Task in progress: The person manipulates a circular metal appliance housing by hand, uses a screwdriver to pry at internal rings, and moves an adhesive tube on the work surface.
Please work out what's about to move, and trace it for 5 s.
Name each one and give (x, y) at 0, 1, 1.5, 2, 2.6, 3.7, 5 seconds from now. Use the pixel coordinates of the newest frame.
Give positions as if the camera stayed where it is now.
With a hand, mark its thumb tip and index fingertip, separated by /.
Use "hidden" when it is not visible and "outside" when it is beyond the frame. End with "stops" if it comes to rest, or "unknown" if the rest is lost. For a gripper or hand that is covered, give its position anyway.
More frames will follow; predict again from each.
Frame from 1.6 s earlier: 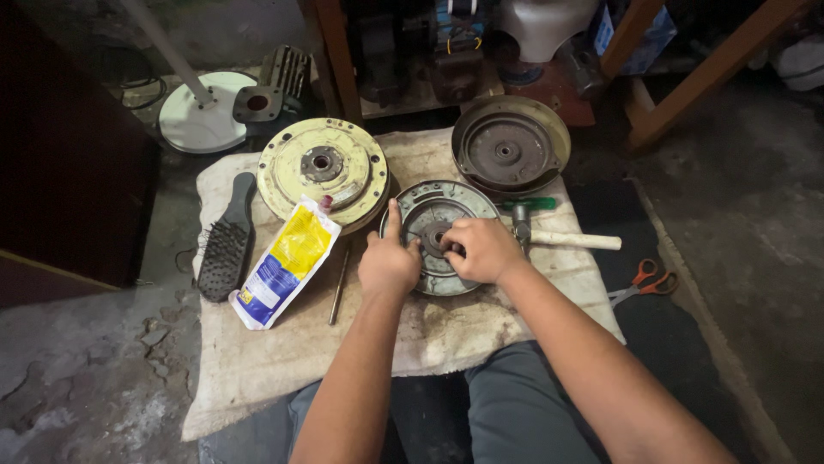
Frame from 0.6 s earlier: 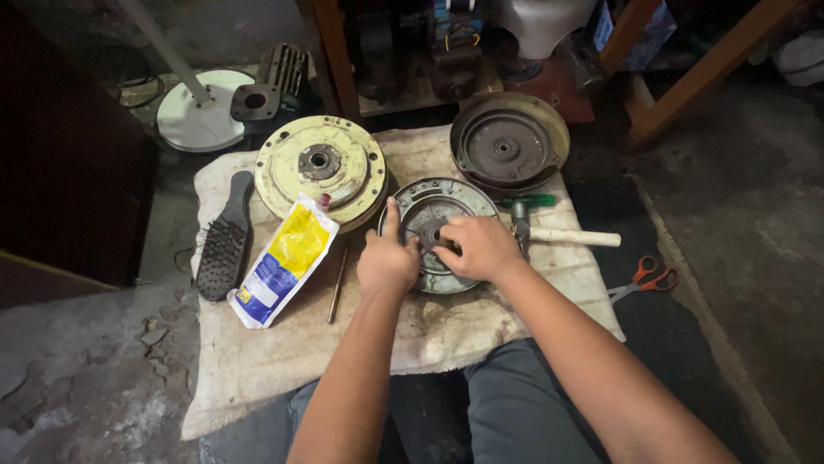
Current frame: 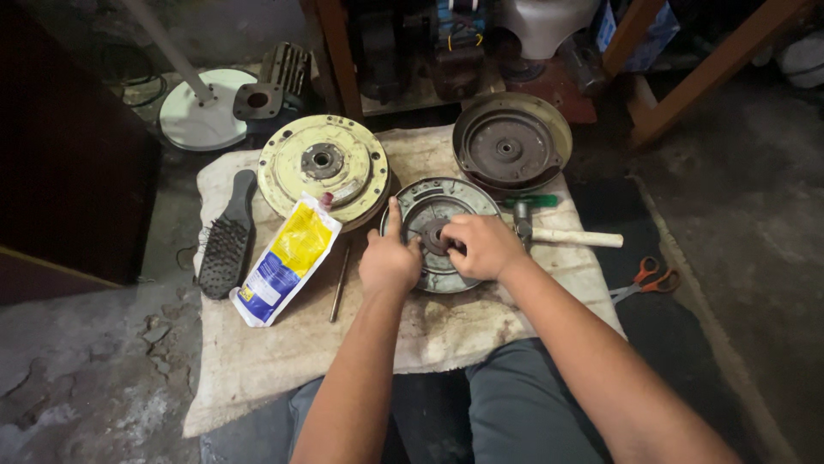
right hand: (451, 253)/(451, 241) (445, 254)/(455, 244) (450, 253)/(451, 243) (447, 253)/(452, 243) (451, 253)/(447, 241) (515, 170)/(527, 161) (452, 225)/(449, 215)

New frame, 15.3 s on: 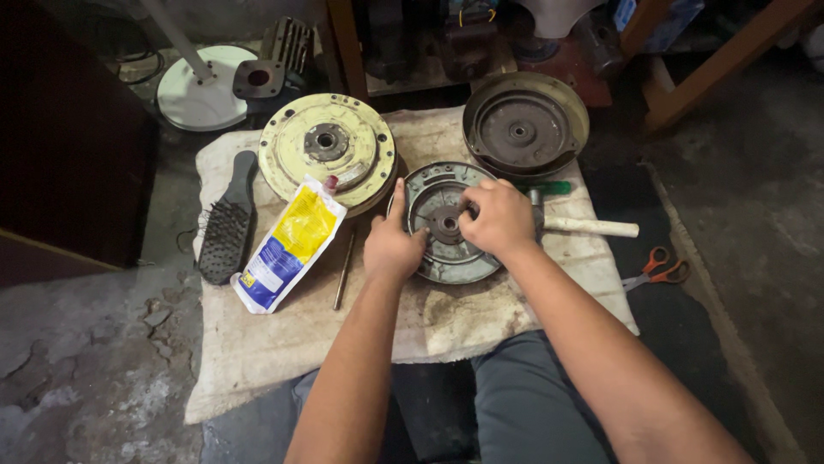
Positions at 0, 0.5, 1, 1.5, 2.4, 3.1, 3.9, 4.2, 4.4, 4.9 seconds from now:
right hand: (465, 212)/(467, 202) (465, 213)/(465, 203) (465, 214)/(465, 204) (459, 212)/(470, 213) (476, 180)/(472, 174) (519, 149)/(524, 142) (439, 216)/(437, 198) (437, 217)/(438, 201) (438, 218)/(439, 202) (439, 220)/(435, 209)

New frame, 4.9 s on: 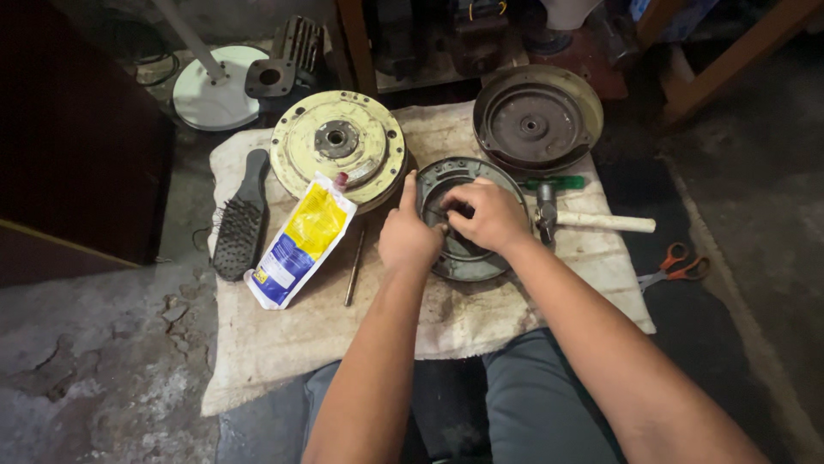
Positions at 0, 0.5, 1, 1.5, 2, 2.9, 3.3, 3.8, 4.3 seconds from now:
right hand: (450, 215)/(446, 203) (457, 200)/(455, 189) (450, 214)/(446, 200) (448, 216)/(446, 203) (453, 208)/(453, 201) (451, 218)/(453, 207) stops

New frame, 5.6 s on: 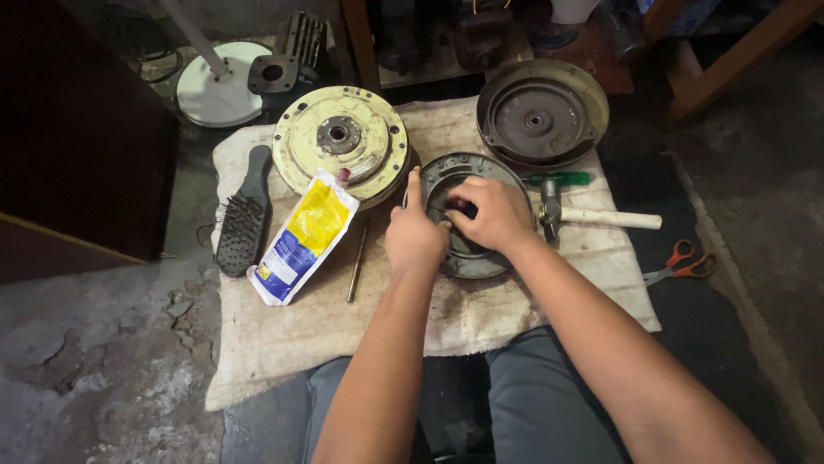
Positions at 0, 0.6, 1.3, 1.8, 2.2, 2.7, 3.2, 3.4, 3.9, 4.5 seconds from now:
green-handled screwdriver: (564, 178) (564, 178) (570, 181) (574, 182) (626, 151) (502, 189) (499, 187) (500, 191) stops
right hand: (450, 215)/(451, 201) (448, 217)/(455, 206) (547, 180)/(543, 172) (580, 193)/(592, 169) (661, 148)/(661, 120) (514, 180)/(504, 160) (499, 193)/(495, 164) (504, 195)/(499, 164) (502, 196)/(494, 168) (501, 199)/(489, 171)

